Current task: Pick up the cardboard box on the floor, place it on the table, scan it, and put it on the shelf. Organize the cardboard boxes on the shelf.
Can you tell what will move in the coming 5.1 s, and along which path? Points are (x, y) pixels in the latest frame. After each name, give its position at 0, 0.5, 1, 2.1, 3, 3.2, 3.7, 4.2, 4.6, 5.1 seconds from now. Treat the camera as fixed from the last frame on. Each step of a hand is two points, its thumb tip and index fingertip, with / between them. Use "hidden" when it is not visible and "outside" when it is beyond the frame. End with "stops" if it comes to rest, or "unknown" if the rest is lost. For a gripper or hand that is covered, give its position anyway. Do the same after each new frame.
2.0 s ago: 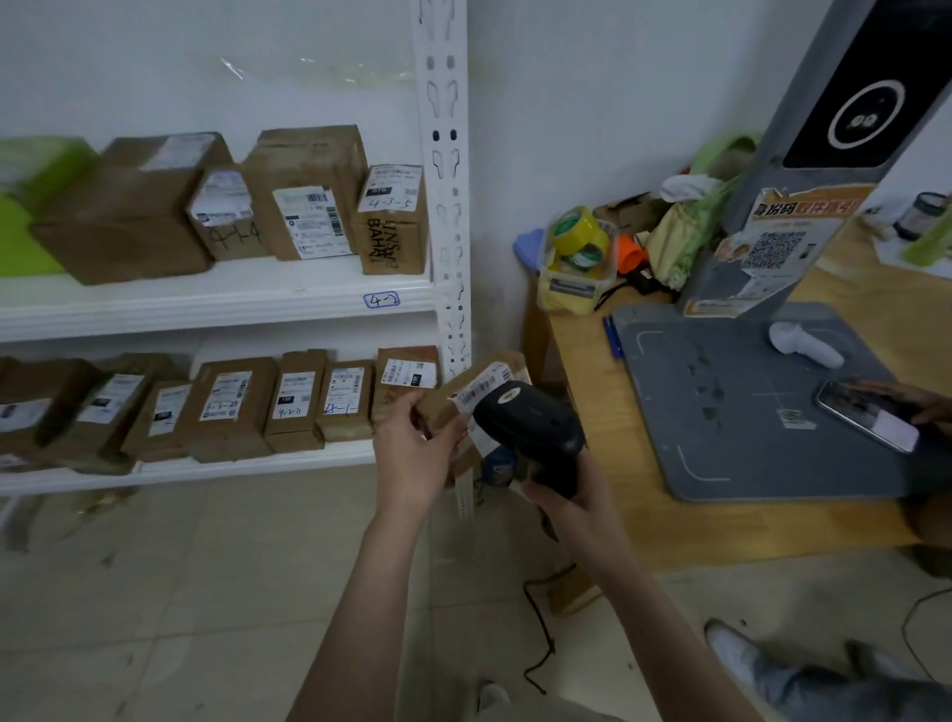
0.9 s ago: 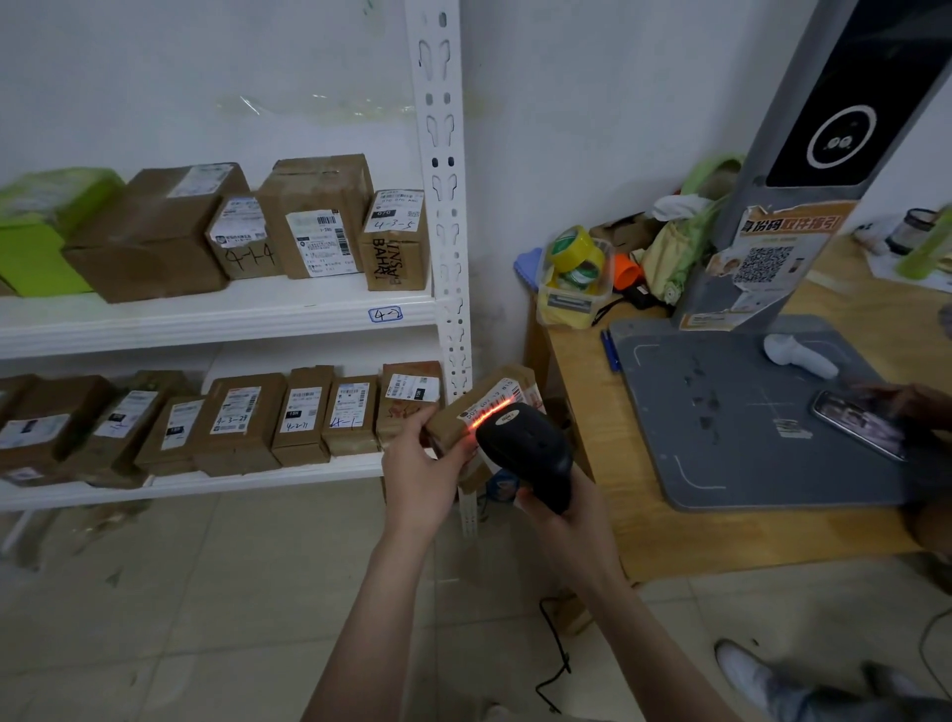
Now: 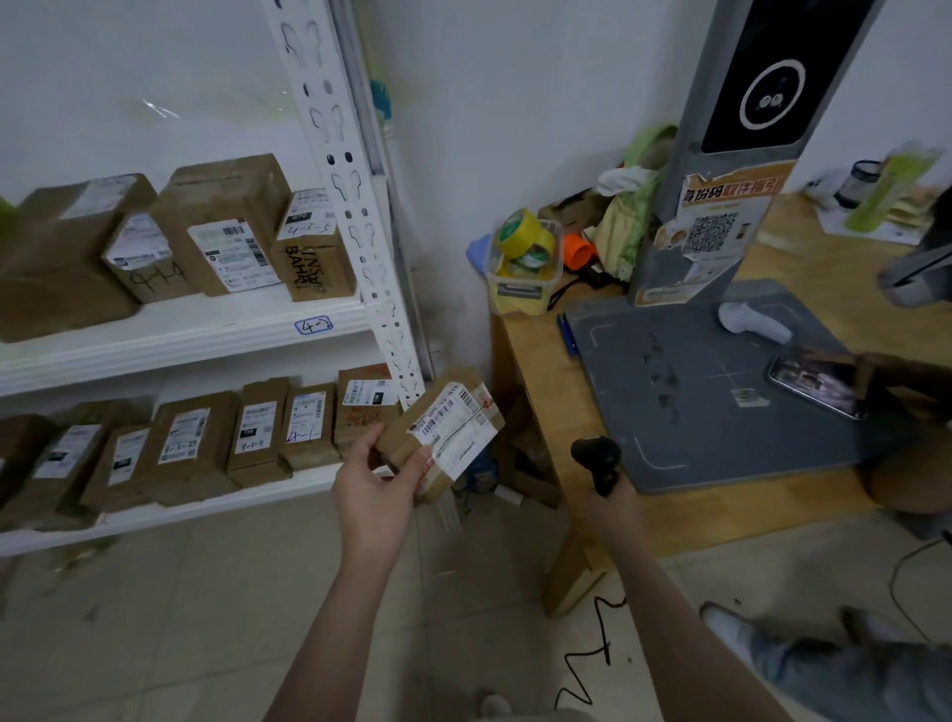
small cardboard box with red-printed tape: (442, 432) (444, 433) (420, 394) hidden hidden hidden hidden hidden hidden hidden
left hand: (426, 449)/(389, 418) (426, 450)/(389, 420) (400, 407)/(370, 373) unknown
right hand: (589, 497)/(592, 486) (597, 496)/(617, 483) (513, 381)/(555, 356) unknown

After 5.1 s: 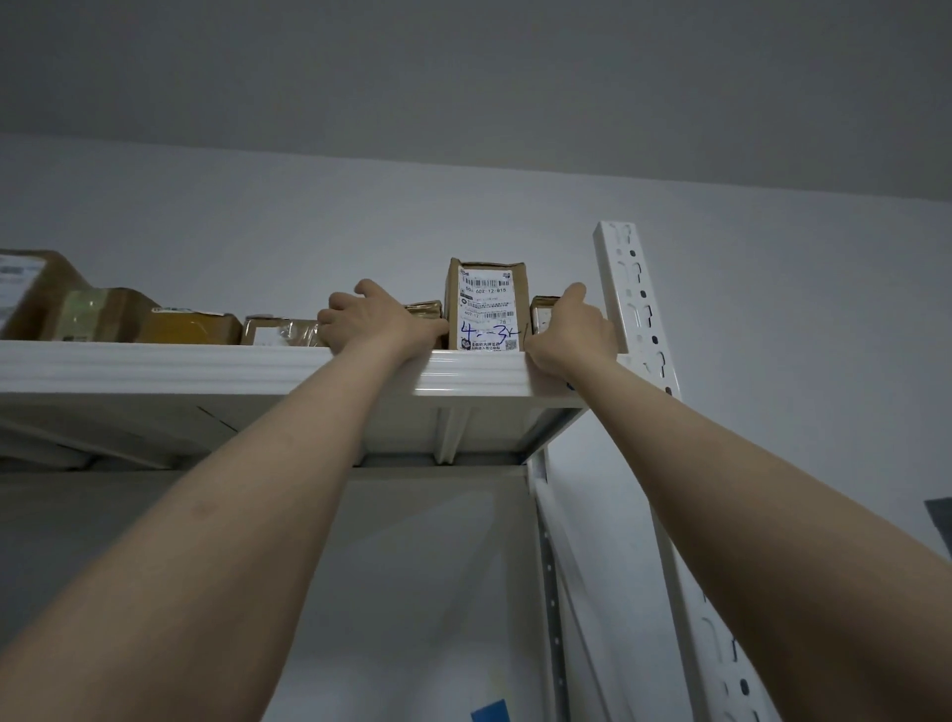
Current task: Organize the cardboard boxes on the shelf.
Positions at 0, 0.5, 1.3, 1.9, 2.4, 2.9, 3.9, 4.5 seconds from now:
left hand: (454, 321)/(357, 290) (408, 309)/(330, 289) outside outside outside outside outside outside
right hand: (529, 330)/(565, 305) (476, 321)/(520, 270) outside outside outside outside outside outside

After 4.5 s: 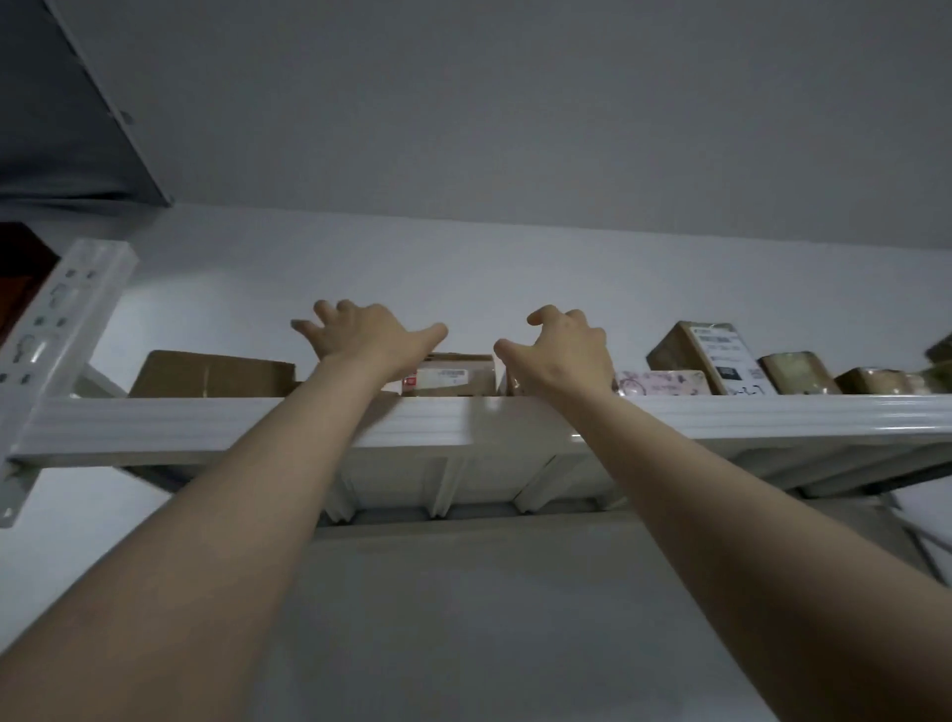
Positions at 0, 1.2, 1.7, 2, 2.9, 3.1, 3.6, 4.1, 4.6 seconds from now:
left hand: (438, 326)/(369, 331) (785, 374)/(718, 357) (794, 371)/(715, 358) (796, 369)/(712, 355) (822, 361)/(734, 349) (871, 354)/(791, 340) (927, 380)/(882, 373) (877, 384)/(844, 392) (860, 391)/(815, 388)
right hand: (508, 338)/(534, 314) (778, 385)/(817, 362) (778, 378)/(804, 364) (831, 368)/(870, 351) (829, 394)/(868, 360) (824, 388)/(856, 369) outside outside outside

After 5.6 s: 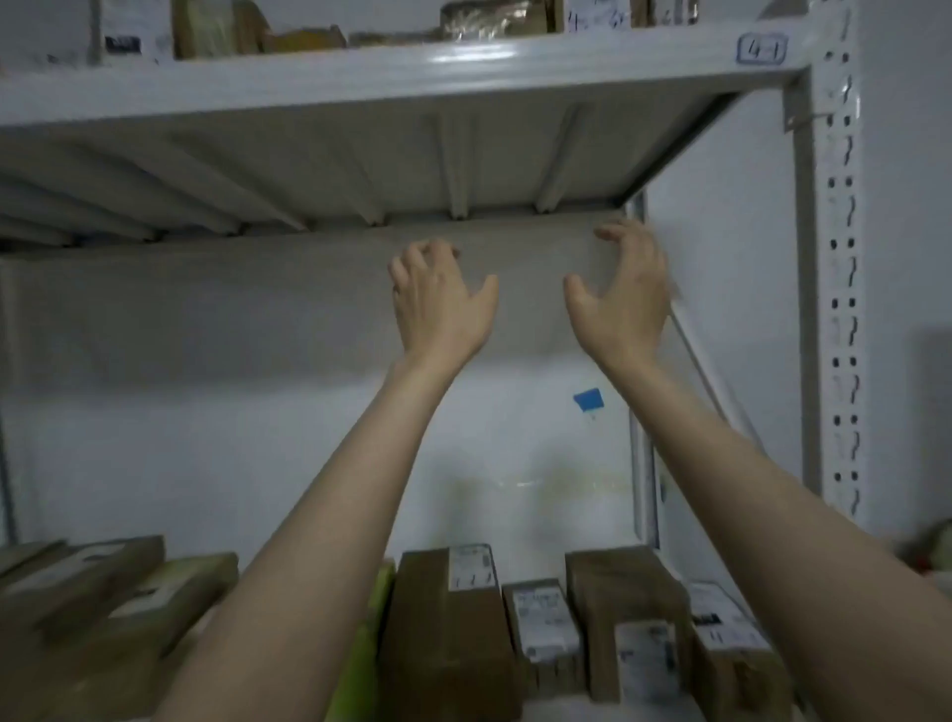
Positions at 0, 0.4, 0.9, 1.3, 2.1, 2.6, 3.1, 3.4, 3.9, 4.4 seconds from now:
left hand: (488, 271)/(453, 253) (494, 586)/(441, 570) (514, 650)/(436, 619) (512, 647)/(438, 606) outside outside (75, 627)/(88, 588) (43, 649)/(81, 616) outside outside
right hand: (574, 275)/(602, 237) (623, 558)/(653, 533) (671, 578)/(718, 611) (644, 575)/(704, 594) outside/(130, 676) (117, 587)/(156, 564) (143, 580)/(203, 589) (206, 573)/(261, 596) (121, 559)/(173, 552) outside/(57, 594)

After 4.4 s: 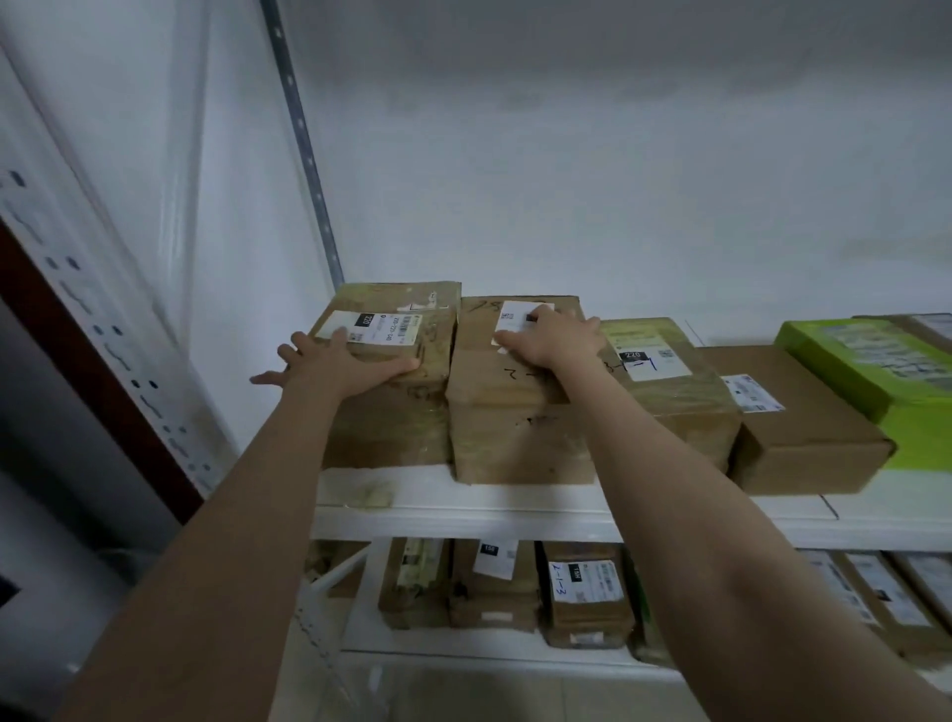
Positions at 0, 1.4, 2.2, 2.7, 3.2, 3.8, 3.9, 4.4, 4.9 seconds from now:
narrow cardboard box with green tape: (678, 593) (678, 593) (678, 593) (678, 593) (678, 593) (678, 593) (678, 593) (682, 582) (658, 574)
small cardboard box with label marked 2: (735, 602) (735, 602) (735, 602) (735, 602) (735, 602) (735, 602) (735, 602) (734, 596) (710, 586)
left hand: (414, 364)/(343, 331) outside/(866, 382) outside outside outside (904, 701)/(852, 647) (836, 702)/(778, 663) (698, 668)/(671, 600) (697, 644)/(652, 603)
right hand: (496, 336)/(534, 322) outside/(951, 391) outside outside outside outside outside (741, 656)/(745, 613) (718, 649)/(714, 618)

